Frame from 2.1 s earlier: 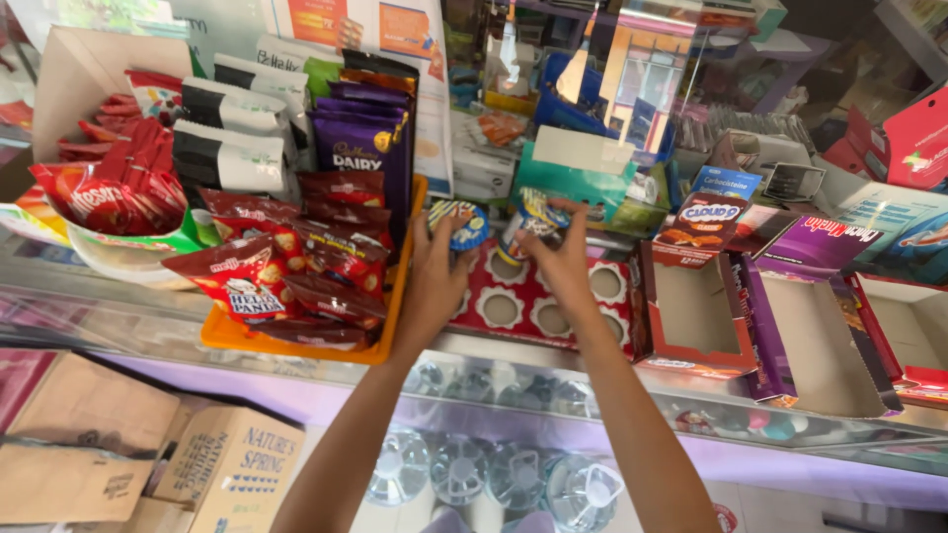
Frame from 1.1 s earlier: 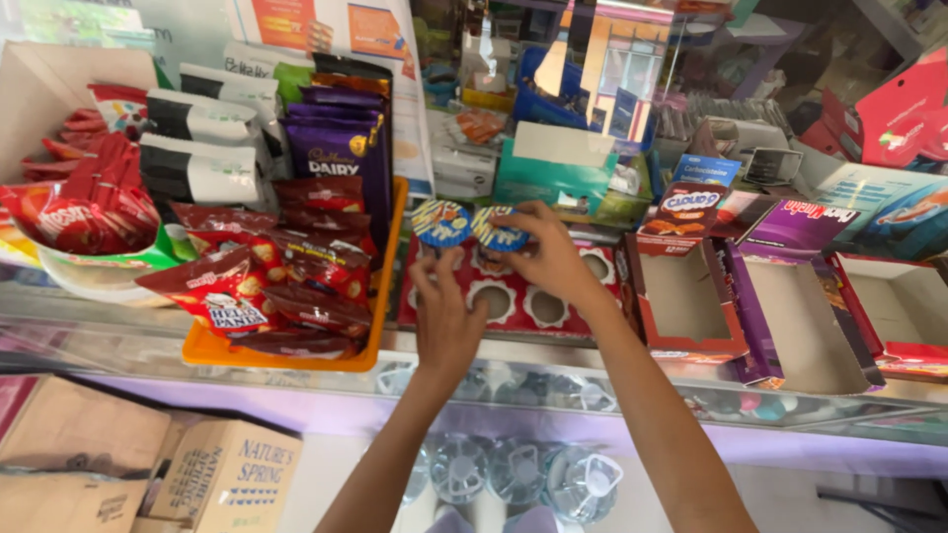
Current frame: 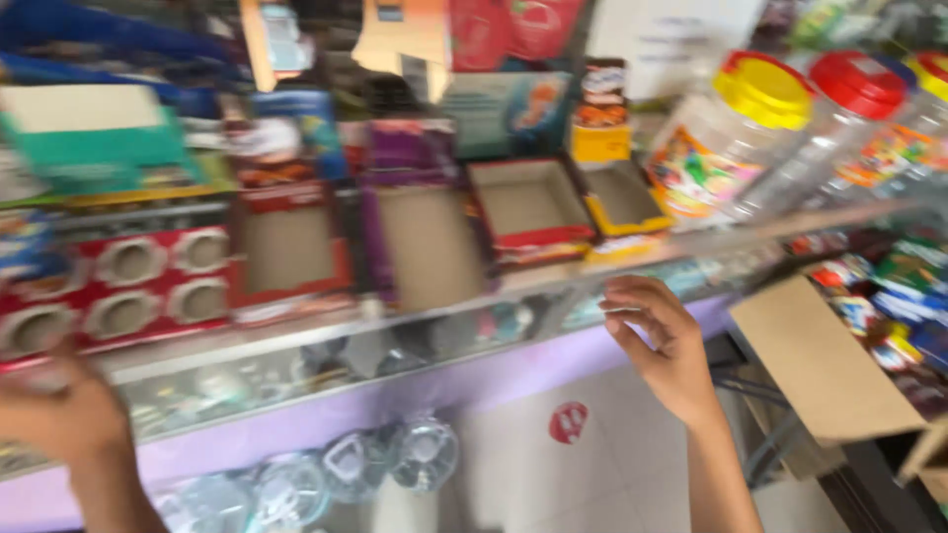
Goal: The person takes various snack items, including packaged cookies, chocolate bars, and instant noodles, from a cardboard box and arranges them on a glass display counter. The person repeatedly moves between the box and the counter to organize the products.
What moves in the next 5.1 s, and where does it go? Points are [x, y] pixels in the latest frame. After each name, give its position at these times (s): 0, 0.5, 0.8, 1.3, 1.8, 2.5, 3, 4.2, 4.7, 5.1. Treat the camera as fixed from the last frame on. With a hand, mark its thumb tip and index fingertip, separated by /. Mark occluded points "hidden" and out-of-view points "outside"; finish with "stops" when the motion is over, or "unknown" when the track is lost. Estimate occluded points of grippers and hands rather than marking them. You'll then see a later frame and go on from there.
blue snack cup: hidden [869, 304] [869, 304] [820, 315] [869, 293] [843, 294] [721, 341] outside outside outside
blue snack cup: hidden hidden [844, 259] [844, 259] [853, 266] [891, 271] [719, 313] [217, 219] [97, 273] [55, 279]
left hand: [88, 357]/[18, 354] [800, 333]/[778, 329] [888, 307]/[863, 298] [832, 324]/[811, 296] [896, 305]/[828, 269] [836, 286]/[796, 259] [703, 342]/[642, 319] [73, 297]/outside [54, 309]/outside [81, 312]/outside
right hand: [606, 324]/[604, 298] [863, 403]/[879, 380] outside outside [846, 280]/[857, 257] [903, 272]/[870, 241] [715, 286]/[675, 270] [241, 243]/[229, 187] [137, 309]/[115, 252] [117, 321]/[77, 267]

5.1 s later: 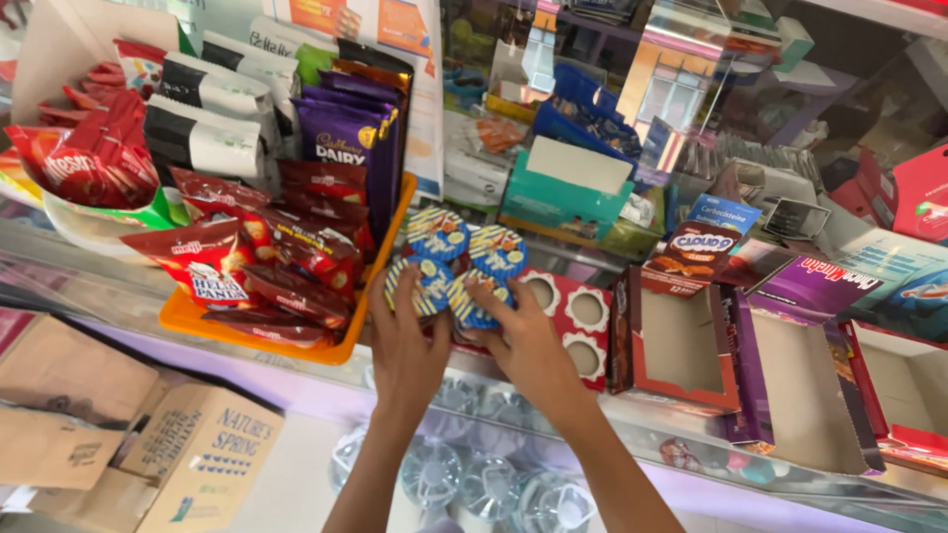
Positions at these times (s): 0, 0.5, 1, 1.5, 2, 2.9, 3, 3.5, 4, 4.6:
left hand: [444, 314]/[412, 266] [448, 343]/[430, 316] [470, 359]/[420, 336] [667, 432]/[661, 430] outside outside outside outside outside outside
right hand: [472, 337]/[471, 282] [488, 333]/[501, 271] [520, 381]/[518, 333] [795, 500]/[823, 465] outside outside outside outside outside outside

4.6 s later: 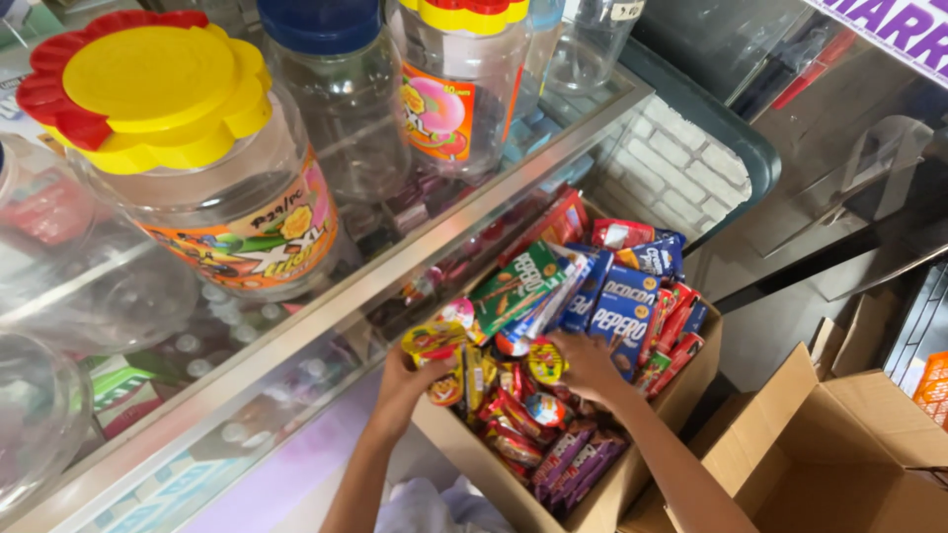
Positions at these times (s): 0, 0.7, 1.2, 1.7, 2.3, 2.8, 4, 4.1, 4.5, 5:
yellow snack cup: [434, 346] [435, 400] [401, 411] [411, 426] [436, 412] [422, 431] outside hidden hidden hidden
yellow snack cup: [547, 360] [455, 340] [409, 351] [422, 365] [454, 367] [437, 369] hidden hidden hidden hidden
yellow snack cup: hidden hidden [477, 330] [480, 326] [506, 415] [501, 387] outside outside hidden hidden
left hand: [451, 363]/[444, 339] [431, 394]/[433, 350] [398, 410]/[401, 360] [405, 421]/[414, 382] [424, 402]/[435, 366] [410, 422]/[421, 372] unknown
right hand: [557, 370]/[546, 339] [500, 342]/[492, 347] [476, 346]/[484, 337] [471, 338]/[494, 332] [502, 425]/[523, 389] [506, 389]/[500, 344] outside outside unknown

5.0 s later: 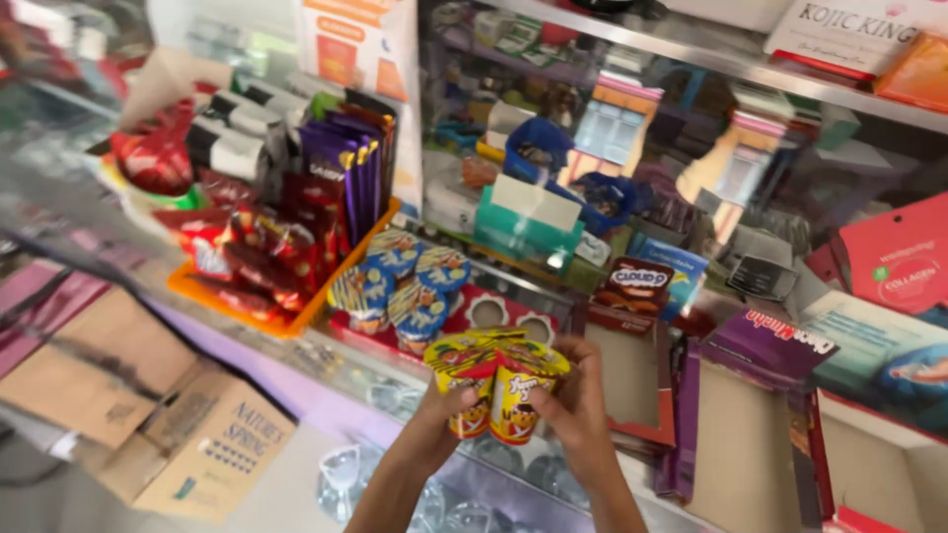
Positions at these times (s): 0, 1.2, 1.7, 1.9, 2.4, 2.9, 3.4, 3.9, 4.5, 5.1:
yellow snack cup: [465, 388] [466, 406] [445, 396] [430, 395] [445, 382] [451, 382] [471, 368] [511, 343] [467, 325] [457, 329]
yellow snack cup: [493, 342] [485, 379] [479, 373] [474, 403] [540, 326] [536, 314] stops
yellow snack cup: [523, 392] [502, 290] [481, 284] stops
left hand: [473, 389]/[493, 344] [467, 447]/[472, 367] [442, 434]/[459, 361] [427, 411]/[474, 374] [458, 402]/[464, 366] [468, 409]/[457, 352] [490, 403]/[499, 358] [482, 391]/[490, 349] [453, 373]/[421, 341] [435, 367]/[403, 339]
right hand: [540, 385]/[556, 342] [502, 312]/[512, 261] [496, 335]/[500, 258] [478, 407]/[460, 329] [529, 342]/[538, 298] [527, 339]/[530, 286] [473, 393]/[470, 329] [507, 371]/[519, 321] [461, 356]/[471, 309] [498, 404]/[510, 389]

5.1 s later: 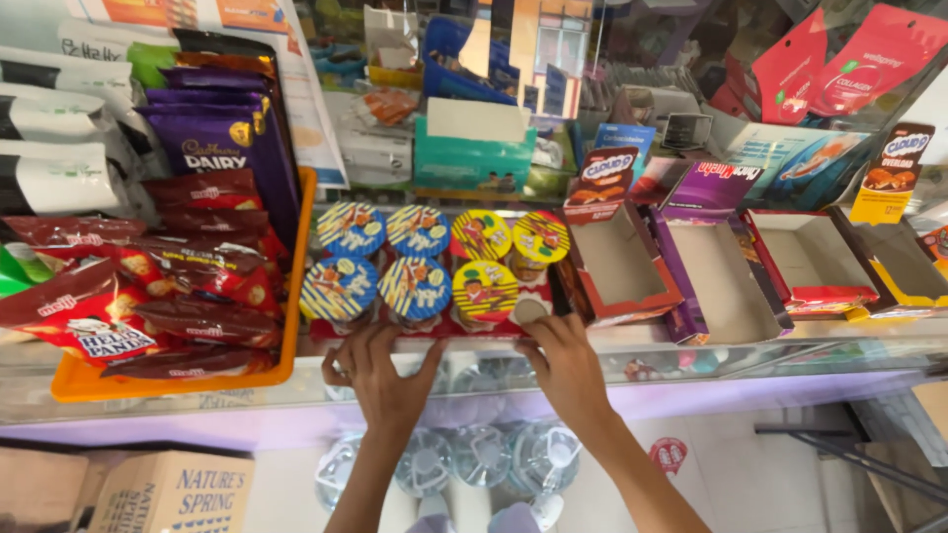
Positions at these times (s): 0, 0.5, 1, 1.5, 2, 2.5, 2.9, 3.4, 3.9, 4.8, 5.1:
left hand: [442, 342]/[396, 331] [432, 347]/[392, 353] [428, 371]/[396, 368] [629, 333]/[623, 303] [838, 382]/[863, 341] outside outside outside outside outside outside
right hand: [521, 347]/[528, 328] [587, 324]/[598, 295] [589, 333]/[597, 301] [687, 355]/[697, 328] [882, 387]/[903, 355] outside outside outside outside outside outside

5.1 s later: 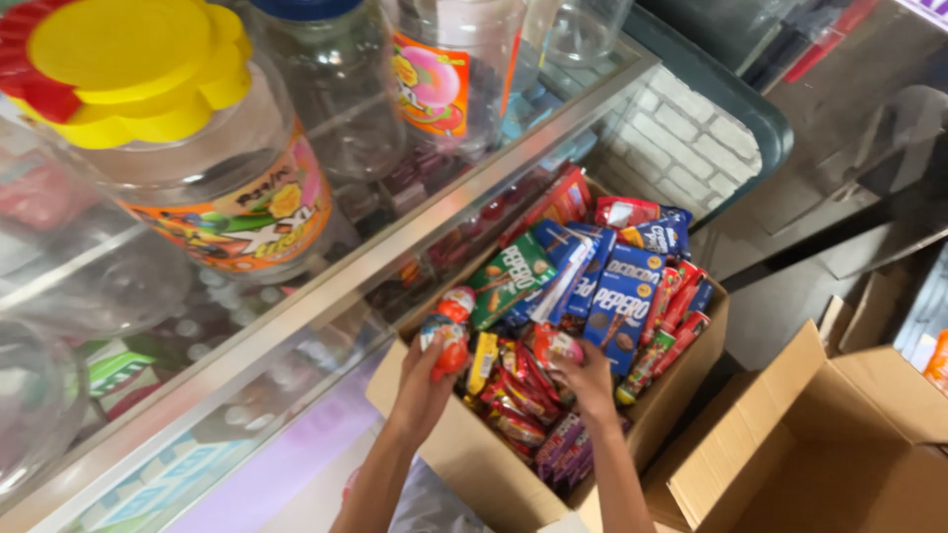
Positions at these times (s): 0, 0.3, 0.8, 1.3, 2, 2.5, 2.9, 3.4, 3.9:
blue and orange Kinder Joy egg: [444, 346] [500, 386] [416, 381] [407, 353] [464, 491] outside outside outside hidden
pink and orange Kinder Joy egg: [558, 348] [540, 386] [454, 369] [442, 341] [468, 461] outside outside outside hidden
pink and orange Kinder Joy egg: [455, 305] [455, 305] [455, 305] [489, 338] [508, 456] outside outside outside hidden
left hand: [435, 337]/[448, 327] [492, 362]/[514, 363] [407, 371]/[430, 362] [400, 339]/[426, 337] [465, 497]/[472, 458] outside outside unknown
right hand: [549, 355]/[559, 342] [538, 402]/[540, 365] [476, 316]/[479, 296] [471, 356]/[492, 318] [537, 433]/[496, 429] outside outside outside unknown

